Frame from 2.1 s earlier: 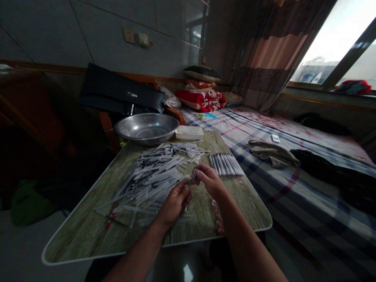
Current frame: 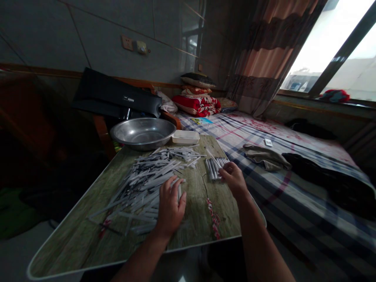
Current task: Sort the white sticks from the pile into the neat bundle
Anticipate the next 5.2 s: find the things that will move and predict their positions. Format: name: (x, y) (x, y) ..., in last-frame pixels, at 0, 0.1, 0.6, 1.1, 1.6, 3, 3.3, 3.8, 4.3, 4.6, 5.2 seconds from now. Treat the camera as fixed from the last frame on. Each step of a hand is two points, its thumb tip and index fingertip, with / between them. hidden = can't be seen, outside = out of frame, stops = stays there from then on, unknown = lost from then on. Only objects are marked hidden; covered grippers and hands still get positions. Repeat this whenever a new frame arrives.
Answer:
white pen-like stick: (214, 160) (219, 159) (228, 166) stops
left hand: (183, 192)/(184, 180) (183, 192)/(185, 181) (183, 193)/(186, 184) (183, 193)/(187, 187) (184, 195)/(189, 194) (190, 201)/(196, 200) stops
right hand: (218, 169)/(223, 169) (221, 169)/(225, 170) (223, 173)/(224, 173) (230, 165)/(228, 165) (224, 180)/(221, 183) (185, 185)/(177, 178) (186, 185)/(178, 180) (186, 164)/(183, 164) (178, 158)/(174, 158) (175, 157)/(169, 156) (175, 159)/(172, 159)

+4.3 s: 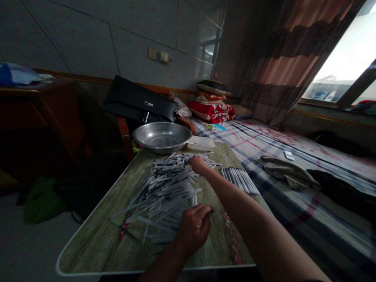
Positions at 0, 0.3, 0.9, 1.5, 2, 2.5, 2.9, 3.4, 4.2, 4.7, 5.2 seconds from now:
white pen-like stick: hidden hidden hidden hidden hidden hidden (189, 161) (191, 194) (190, 194) (193, 193) (194, 193)
thin dark refill: hidden hidden hidden hidden hidden hidden hidden hidden (201, 188) (220, 185) (209, 191)
left hand: (208, 215)/(216, 214) (208, 215)/(216, 214) (208, 215)/(215, 214) (208, 214)/(215, 214) (209, 215)/(216, 214) (209, 215)/(216, 213) (207, 212)/(213, 210) (187, 190)/(190, 193) (195, 194)/(194, 194) (190, 191)/(189, 189) (192, 192)/(190, 189)
right hand: (194, 165)/(189, 164) (190, 164)/(184, 162) (190, 166)/(187, 166) (194, 167)/(192, 166) (195, 166)/(192, 167) (190, 171)/(188, 170) (191, 166)/(190, 165) (196, 194)/(194, 196) (209, 192)/(206, 193) (215, 189)/(217, 187) (218, 184)/(209, 189)

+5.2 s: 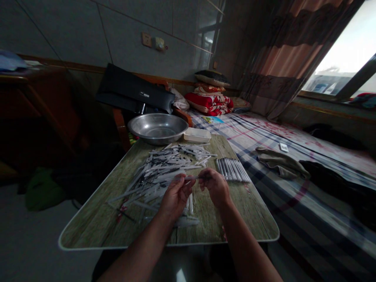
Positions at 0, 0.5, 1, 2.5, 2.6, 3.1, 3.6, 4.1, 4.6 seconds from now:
right hand: (210, 171)/(201, 176) (202, 182)/(198, 166) (197, 161)/(193, 160) (199, 175)/(198, 171) (199, 175)/(198, 171) (200, 176)/(200, 179) (200, 178)/(202, 181) (202, 176)/(204, 186) (203, 174)/(204, 186)

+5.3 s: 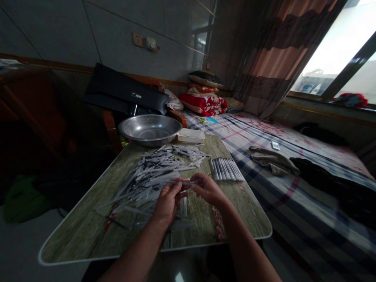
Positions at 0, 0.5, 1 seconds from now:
right hand: (191, 186)/(191, 185) (194, 192)/(193, 193) (199, 176)/(199, 167)

